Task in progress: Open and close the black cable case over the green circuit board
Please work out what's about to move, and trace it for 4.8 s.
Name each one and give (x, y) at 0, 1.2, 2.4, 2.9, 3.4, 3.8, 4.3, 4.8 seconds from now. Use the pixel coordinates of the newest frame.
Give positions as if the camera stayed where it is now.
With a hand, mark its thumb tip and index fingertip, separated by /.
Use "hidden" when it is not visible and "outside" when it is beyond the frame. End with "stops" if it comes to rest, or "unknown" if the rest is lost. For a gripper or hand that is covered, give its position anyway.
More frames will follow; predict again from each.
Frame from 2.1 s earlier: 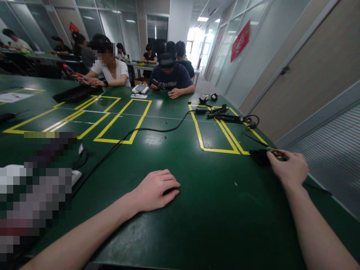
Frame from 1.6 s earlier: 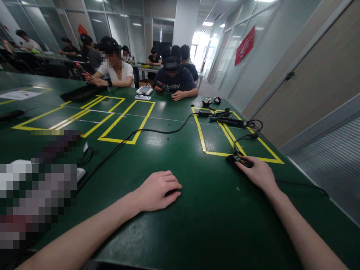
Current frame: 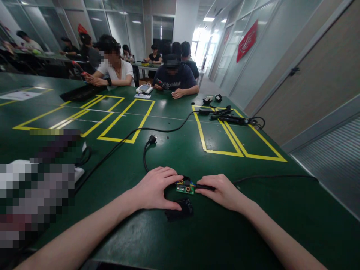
green circuit board with black power cable: (185, 187) (179, 184) (180, 177) (182, 188) (183, 189) (182, 191) (183, 190) (183, 186)
black plastic case lid: (182, 179) (181, 169) stops
black plastic case base: (179, 210) (178, 197) (182, 194) (182, 194) (182, 194) (183, 195) (184, 194) (183, 190)
left hand: (180, 213)/(184, 180) (172, 181)/(172, 179) (169, 176)/(170, 174) (169, 185)/(170, 186) (169, 187)/(169, 188) (170, 189)/(170, 190) (171, 190)/(171, 191) (169, 182)/(172, 185)
right hand: (195, 191)/(196, 193) (189, 192)/(184, 183) (193, 177)/(192, 176) (199, 180)/(202, 189) (197, 181)/(200, 190) (195, 186)/(197, 192) (194, 188)/(195, 192) (195, 192)/(196, 190)

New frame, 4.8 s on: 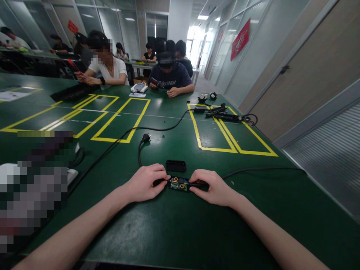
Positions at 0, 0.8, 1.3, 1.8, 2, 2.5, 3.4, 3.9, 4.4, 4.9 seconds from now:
black plastic case lid: (176, 166) (176, 166) (176, 166) (175, 167) (176, 169) (179, 169) (177, 180) (178, 181) (177, 186) (177, 186)
left hand: (165, 181)/(168, 183) (165, 177)/(170, 178) (165, 183)/(169, 179) (171, 185)/(173, 171) (171, 188)/(173, 173) (170, 188)/(173, 174) (169, 188)/(175, 175) (171, 190)/(179, 176) (173, 192)/(176, 186) (176, 192)/(175, 184)
right hand: (191, 189)/(192, 187) (187, 184)/(191, 184) (188, 183)/(189, 182) (185, 179)/(182, 170) (188, 173)/(183, 174) (187, 174)/(183, 164) (186, 189)/(185, 183) (184, 189)/(180, 180) (181, 193)/(177, 184) (180, 192)/(180, 185)

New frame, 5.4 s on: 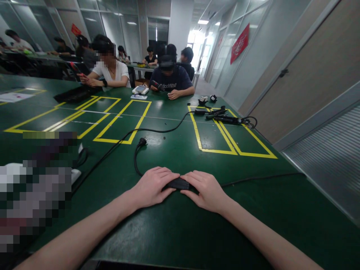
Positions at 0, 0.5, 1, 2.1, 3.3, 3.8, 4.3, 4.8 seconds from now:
black plastic case lid: (178, 183) (178, 183) (179, 185) (178, 184) (252, 144) (249, 150) (254, 151) (259, 152)
black plastic case base: (178, 187) (178, 188) (179, 190) (178, 190) (251, 148) (248, 153) (251, 156) (255, 158)
left hand: (175, 188)/(180, 179) (175, 189)/(180, 180) (176, 192)/(182, 181) (181, 192)/(177, 182) (182, 199)/(182, 201) (179, 196)/(181, 200) stops
right hand: (180, 190)/(179, 183) (182, 189)/(178, 181) (182, 189)/(179, 183) (181, 194)/(178, 184) (249, 144)/(253, 142) (245, 156)/(249, 148) unknown

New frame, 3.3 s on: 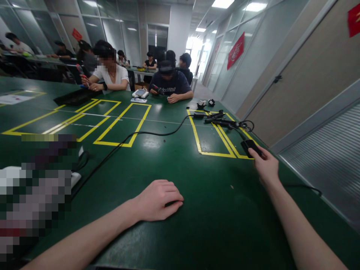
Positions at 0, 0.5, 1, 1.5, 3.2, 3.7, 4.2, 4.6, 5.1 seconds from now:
green circuit board with black power cable: hidden hidden hidden (249, 155) hidden (263, 157) (243, 157) (183, 187) (177, 188)
black plastic case lid: (251, 148) (248, 153) (253, 154) (258, 156) hidden hidden hidden hidden hidden
black plastic case base: (250, 151) (247, 156) (250, 159) (254, 162) hidden (251, 159) (237, 157) (225, 166) (206, 180)
left hand: (183, 202)/(183, 204) (181, 199)/(182, 203) (180, 198)/(181, 201) (180, 198)/(181, 201) (180, 199)/(181, 203) (180, 198)/(180, 203) (178, 197)/(179, 201) (178, 195)/(186, 182) (176, 197)/(183, 178)
right hand: (248, 147)/(252, 145) (244, 159)/(248, 152) unknown

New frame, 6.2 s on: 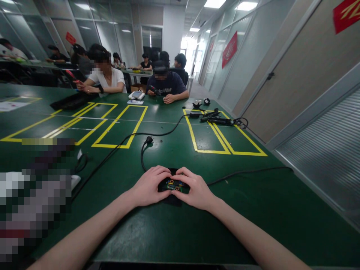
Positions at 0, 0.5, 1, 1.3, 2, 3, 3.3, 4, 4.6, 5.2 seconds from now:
black plastic case base: (173, 200) (174, 194) (175, 195) (175, 194) (182, 197) (180, 195) (177, 192) stops
left hand: (170, 191)/(173, 181) (166, 179)/(169, 176) (164, 184)/(165, 185) (164, 182)/(164, 183) (163, 178)/(164, 180) (168, 200)/(170, 190) (165, 196)/(167, 186) (167, 181)/(163, 187) (168, 189)/(165, 190) (167, 189)/(163, 193)
right hand: (174, 191)/(169, 181) (180, 188)/(173, 176) (180, 189)/(172, 176) (180, 188)/(172, 177) (186, 180)/(190, 182) (187, 193)/(195, 191) (187, 190)/(193, 190) (183, 183)/(192, 191) (183, 183)/(184, 188) (187, 194)/(188, 194)

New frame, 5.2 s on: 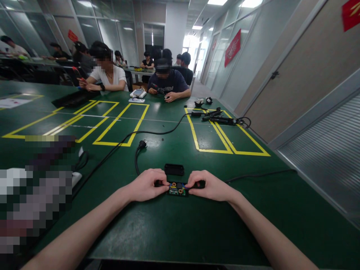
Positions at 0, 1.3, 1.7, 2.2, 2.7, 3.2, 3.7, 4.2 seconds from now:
black plastic case lid: (174, 170) (175, 170) (175, 171) (177, 171) (178, 173) (178, 176) (177, 179) (177, 180)
left hand: (168, 187)/(163, 192) (166, 180)/(170, 175) (167, 180)/(169, 170) (166, 180)/(172, 178) (166, 181)/(168, 182) (166, 181)/(162, 184) (167, 184)/(163, 182) (168, 188)/(169, 179)
right hand: (188, 193)/(189, 193) (184, 179)/(182, 170) (184, 179)/(182, 172) (185, 177)/(187, 171) (186, 178)/(184, 172) (186, 178)/(182, 176) (187, 180)/(183, 179) (187, 190)/(185, 183)

